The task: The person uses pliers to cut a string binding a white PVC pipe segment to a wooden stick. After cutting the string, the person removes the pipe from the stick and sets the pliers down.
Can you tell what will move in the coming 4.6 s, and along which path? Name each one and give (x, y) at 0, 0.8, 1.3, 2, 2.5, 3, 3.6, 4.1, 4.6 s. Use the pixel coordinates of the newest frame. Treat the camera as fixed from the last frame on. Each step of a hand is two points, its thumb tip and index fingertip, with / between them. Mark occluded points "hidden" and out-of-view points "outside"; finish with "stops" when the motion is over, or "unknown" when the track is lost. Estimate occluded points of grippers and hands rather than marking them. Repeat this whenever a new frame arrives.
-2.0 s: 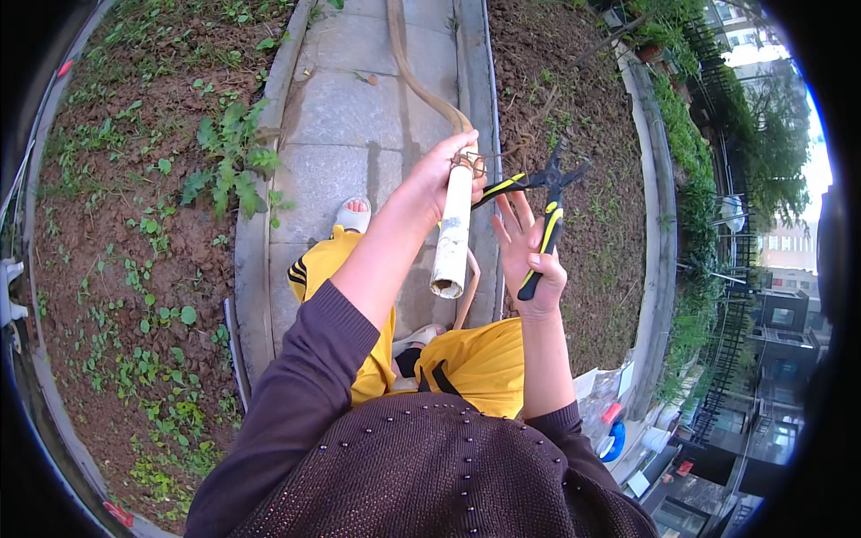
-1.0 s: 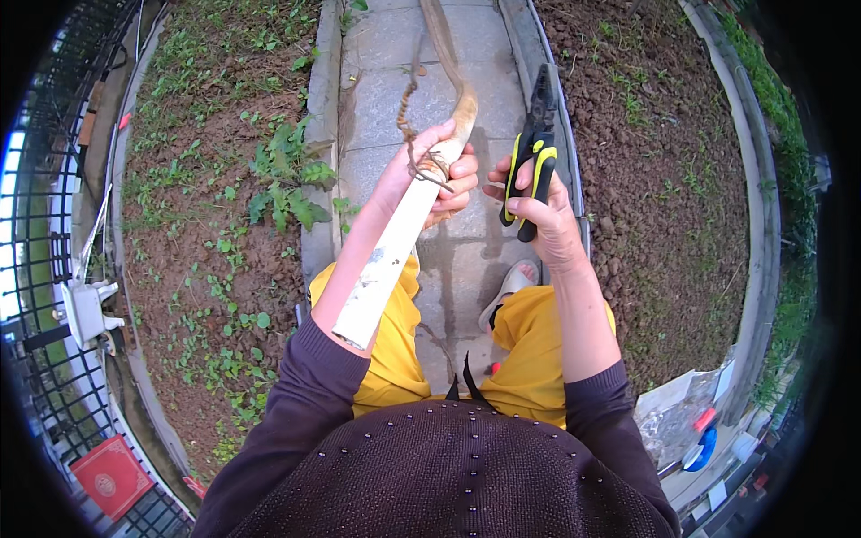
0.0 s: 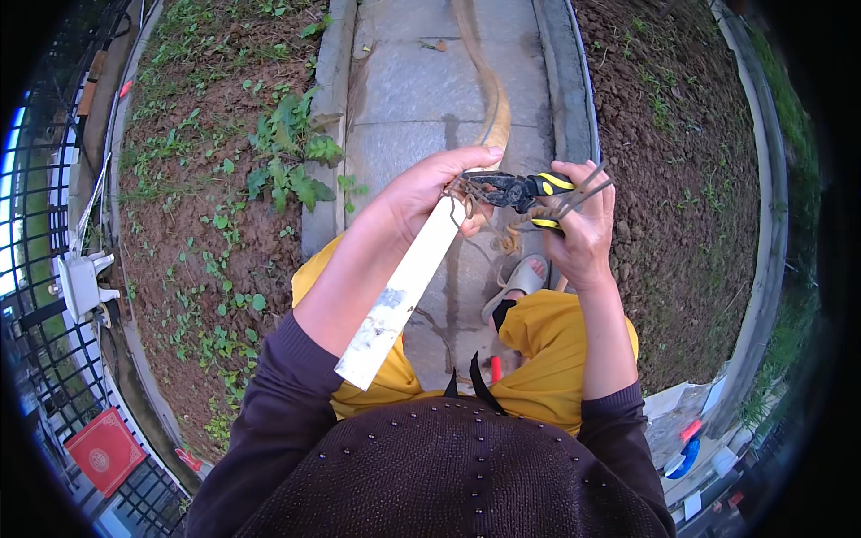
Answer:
black and yellow pliers: (525, 192) (549, 213) (569, 243) (561, 249) (556, 285) (554, 283) (561, 281) (568, 234) (559, 233)
white PVC pipe segment: (401, 289) (429, 294) (439, 301) (427, 289) (502, 292) (519, 295) (512, 295) (500, 297) (490, 298)
long tan hose: (491, 87) (486, 95) (493, 99) (500, 98) (488, 92) (487, 99) (476, 99) stops
rusty binding wire: (468, 195) (481, 206) (498, 212) (494, 204) (523, 198) (529, 197) (522, 200) (517, 198) (513, 200)
left hand: (497, 143)/(505, 178) (514, 171)/(502, 181) (526, 184)/(512, 187) (518, 165)/(510, 180) (537, 154)/(531, 176) (540, 161)/(536, 177) (540, 164)/(531, 178) (538, 167)/(526, 179) (536, 168)/(525, 181)
right hand: (545, 214)/(544, 196) (578, 234)/(583, 201) (579, 286)/(590, 239) (569, 311)/(570, 251) (546, 348)/(567, 269) (532, 334)/(546, 290) (545, 338)/(535, 301) (577, 269)/(577, 241) (570, 260)/(576, 234)

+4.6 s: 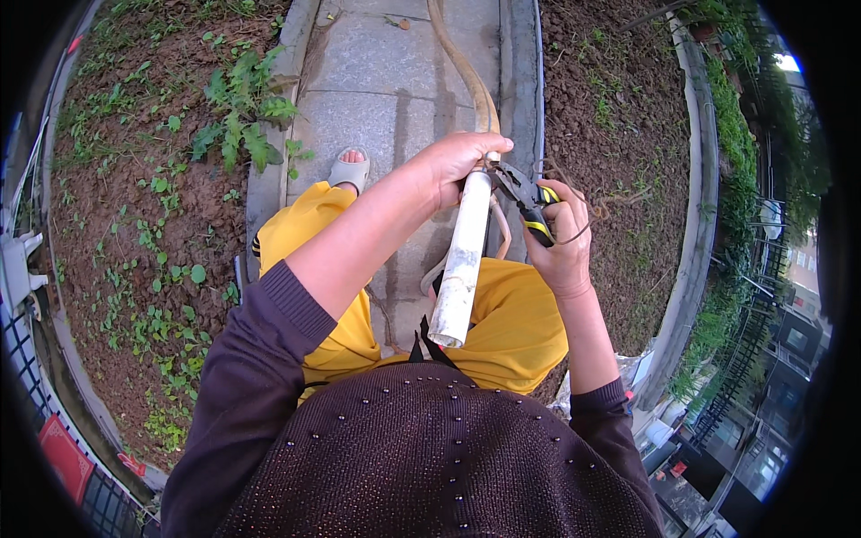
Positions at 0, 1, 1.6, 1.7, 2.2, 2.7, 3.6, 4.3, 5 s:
black and yellow pliers: (525, 199) (517, 220) (512, 219) (511, 217) (516, 216) (520, 210) (528, 191) (529, 192) (534, 202)
white PVC pipe segment: (463, 256) (484, 260) (480, 263) (478, 260) (476, 259) (481, 258) (482, 265) (467, 267) (470, 267)
right hand: (533, 224)/(543, 200) (494, 237)/(520, 213) (491, 249)/(512, 212) (492, 250)/(512, 206) (509, 242)/(522, 205) (505, 236)/(531, 195) (531, 217)/(555, 167) (533, 216)/(552, 180) (540, 220)/(550, 198)

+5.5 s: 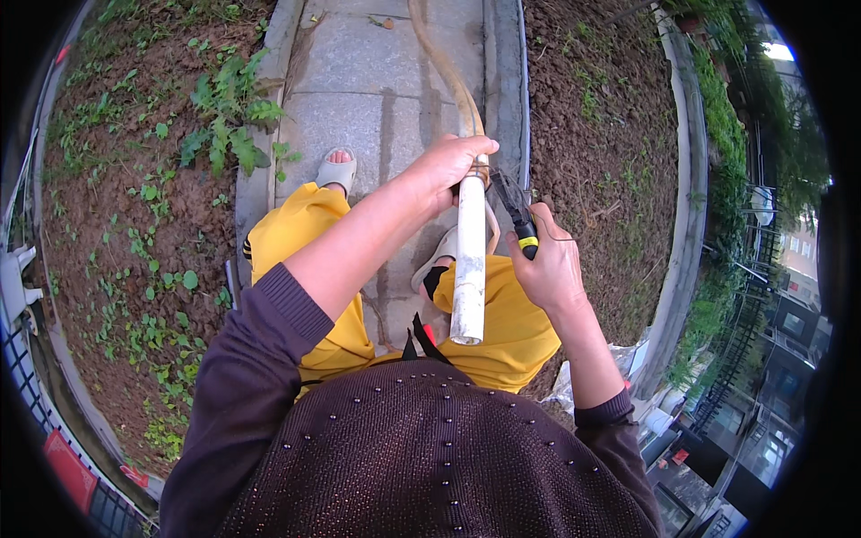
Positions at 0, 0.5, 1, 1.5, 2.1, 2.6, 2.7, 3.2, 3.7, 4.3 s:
black and yellow pliers: (518, 215) (516, 237) (534, 171) (537, 172) (547, 174) (554, 172) (550, 171) (554, 173) (547, 165) (546, 161)
white PVC pipe segment: (470, 258) (466, 248) (465, 260) (465, 265) (505, 254) (510, 250) (497, 251) (494, 245) (493, 242) (501, 222)
long tan hose: (451, 75) (453, 64) (466, 76) (485, 97) (516, 104) (516, 107) (512, 105) (512, 103) (500, 99) (503, 101)
rusty binding wire: (480, 171) (480, 159) (485, 170) (495, 184) (520, 177) (524, 173) (519, 174) (523, 180) (514, 171) (517, 167)
left hand: (498, 141)/(488, 150) (490, 128)/(482, 146) (492, 137)/(485, 154) (486, 143)/(494, 163) (510, 171)/(516, 176) (512, 177)/(510, 175) (508, 174)/(502, 176) (503, 154)/(510, 176) stops
right hand: (513, 237)/(530, 218) (487, 244)/(490, 228) (500, 172)/(509, 161) (507, 180)/(516, 164) (522, 171)/(528, 161) (529, 169)/(535, 161) (521, 171)/(529, 162) (526, 172)/(533, 163) (519, 166)/(529, 156) (520, 159)/(526, 152)

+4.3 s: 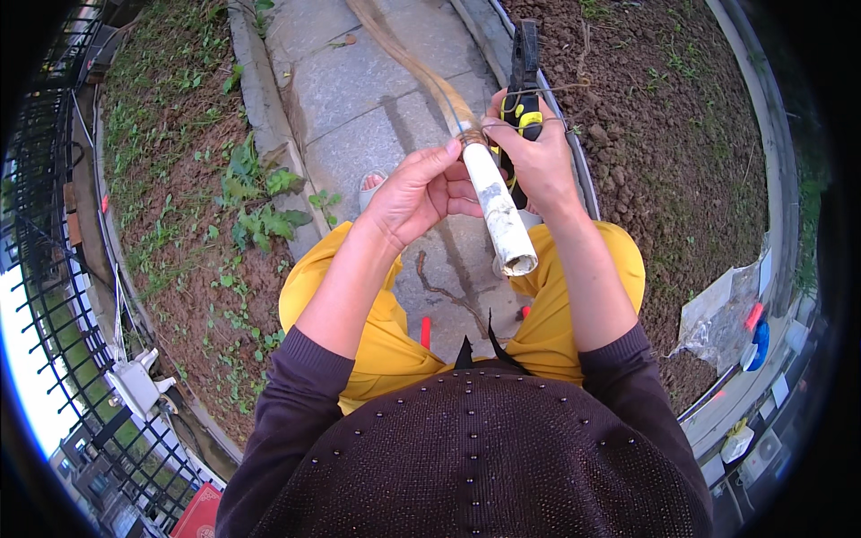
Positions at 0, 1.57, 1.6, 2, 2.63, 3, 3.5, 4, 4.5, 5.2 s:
black and yellow pliers: (521, 105) (504, 116) (503, 116) (506, 132) (481, 144) (476, 142) (488, 129) (476, 120) (481, 128) (467, 148)
white PVC pipe segment: (496, 204) (491, 201) (491, 201) (495, 198) (471, 218) (456, 203) (464, 195) (465, 189) (472, 176) (460, 182)
long tan hose: (424, 73) (409, 84) (407, 85) (407, 89) (403, 94) (398, 91) (408, 90) (402, 90) (392, 88) (372, 86)
rusty binding wire: (487, 132) (474, 146) (473, 146) (476, 146) (459, 149) (446, 153) (452, 153) (451, 150) (452, 142) (440, 148)
left hand: (452, 138)/(488, 152) (456, 151)/(467, 132) (456, 152)/(468, 133) (460, 150)/(472, 134) (456, 141)/(460, 146) (430, 132)/(432, 147) (429, 130)/(439, 142) (429, 130)/(438, 144) (426, 127)/(437, 138) (420, 131)/(426, 145)
right hand: (486, 121)/(493, 108) (481, 134)/(485, 124) (482, 135)/(485, 126) (475, 141)/(485, 138) (452, 150)/(470, 147) (447, 146)/(466, 145) (459, 130)/(471, 130) (448, 122)/(471, 118) (463, 111)/(471, 122) (451, 123)/(451, 141)

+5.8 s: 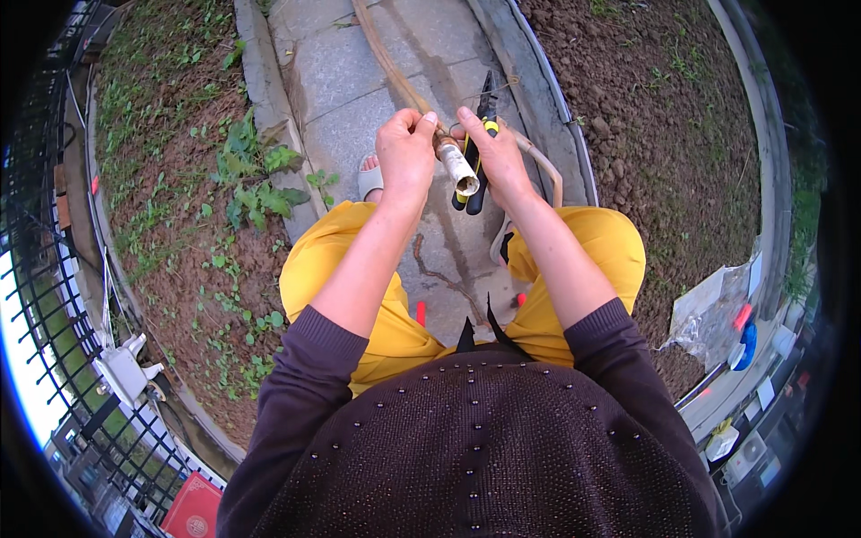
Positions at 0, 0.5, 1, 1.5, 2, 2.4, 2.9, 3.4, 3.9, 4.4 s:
black and yellow pliers: (479, 137) (485, 165) (468, 223) (470, 231) stops
white PVC pipe segment: (457, 167) (450, 167) (434, 181) (451, 184) (476, 202) (458, 218) (414, 223) (435, 213) (434, 223) (471, 144)
long tan hose: (393, 71) (395, 73) (415, 77) (406, 79) (397, 89) (386, 87) (367, 89) (357, 78) (275, 109) (279, 59)
rusty binding wire: (447, 136) (442, 138) (436, 137) (445, 145) (462, 157) (444, 167) (406, 178) (409, 168) (391, 177) (404, 97)
left hand: (431, 114)/(435, 129) (423, 113)/(429, 126) (407, 118)/(415, 129) (424, 125)/(427, 134) (452, 136)/(453, 146) (435, 149)/(437, 152) (383, 164)/(388, 169) (385, 160)/(391, 164) (360, 169)/(375, 162) (414, 133)/(386, 78)
right hand: (463, 111)/(465, 128) (469, 150)/(475, 152) (453, 224)/(476, 222) (453, 162)/(437, 181) (473, 184)/(463, 215) (441, 223)/(462, 249) (422, 180)/(418, 169) (409, 158)/(422, 138) (386, 163)/(390, 147) (420, 74)/(402, 79)

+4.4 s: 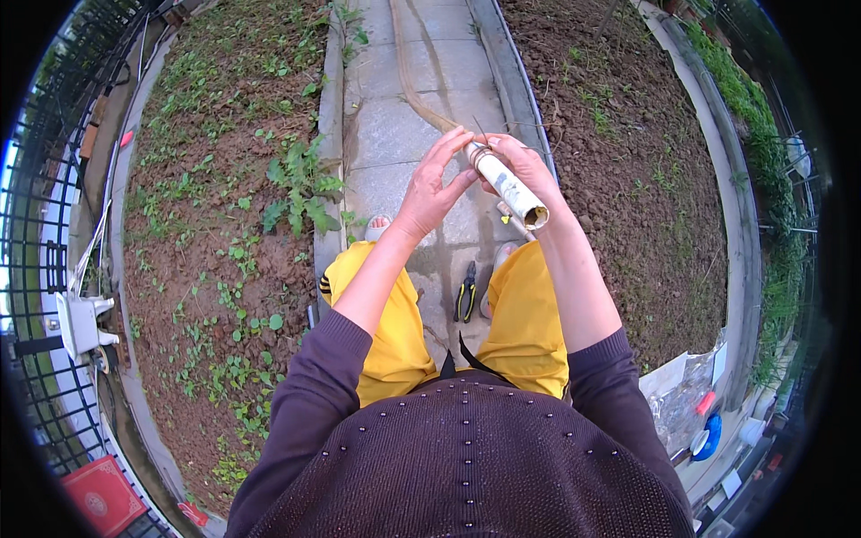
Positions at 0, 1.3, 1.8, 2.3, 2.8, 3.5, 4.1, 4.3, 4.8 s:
white PVC pipe segment: (509, 188) (352, 21) (432, 41) (443, 45) (477, 54) (499, 61) (527, 65) (532, 62) (543, 84)
long tan hose: (414, 100) (419, 43) (428, 99) (431, 102) (423, 44) (409, 67) (403, 81) (396, 85) (399, 88)
rusty binding wire: (478, 151) (427, 130) (454, 108) (453, 87) (444, 97) (465, 100) (483, 92) (485, 92) (492, 102)
left hand: (477, 174)/(469, 137) (361, 60)/(387, 50) (414, 73)/(433, 67) (417, 77)/(435, 70) (438, 78)/(450, 73) (450, 76)/(476, 69) (482, 98)/(489, 83) (487, 97)/(490, 78) (496, 108)/(497, 87)
right hand: (494, 139)/(479, 141) (465, 124)/(459, 123) (462, 87)/(450, 93) (456, 91)/(443, 84) (450, 103)/(457, 100) (474, 107)/(477, 87) (492, 101)/(496, 78) (497, 101)/(500, 80) (505, 109)/(503, 100)

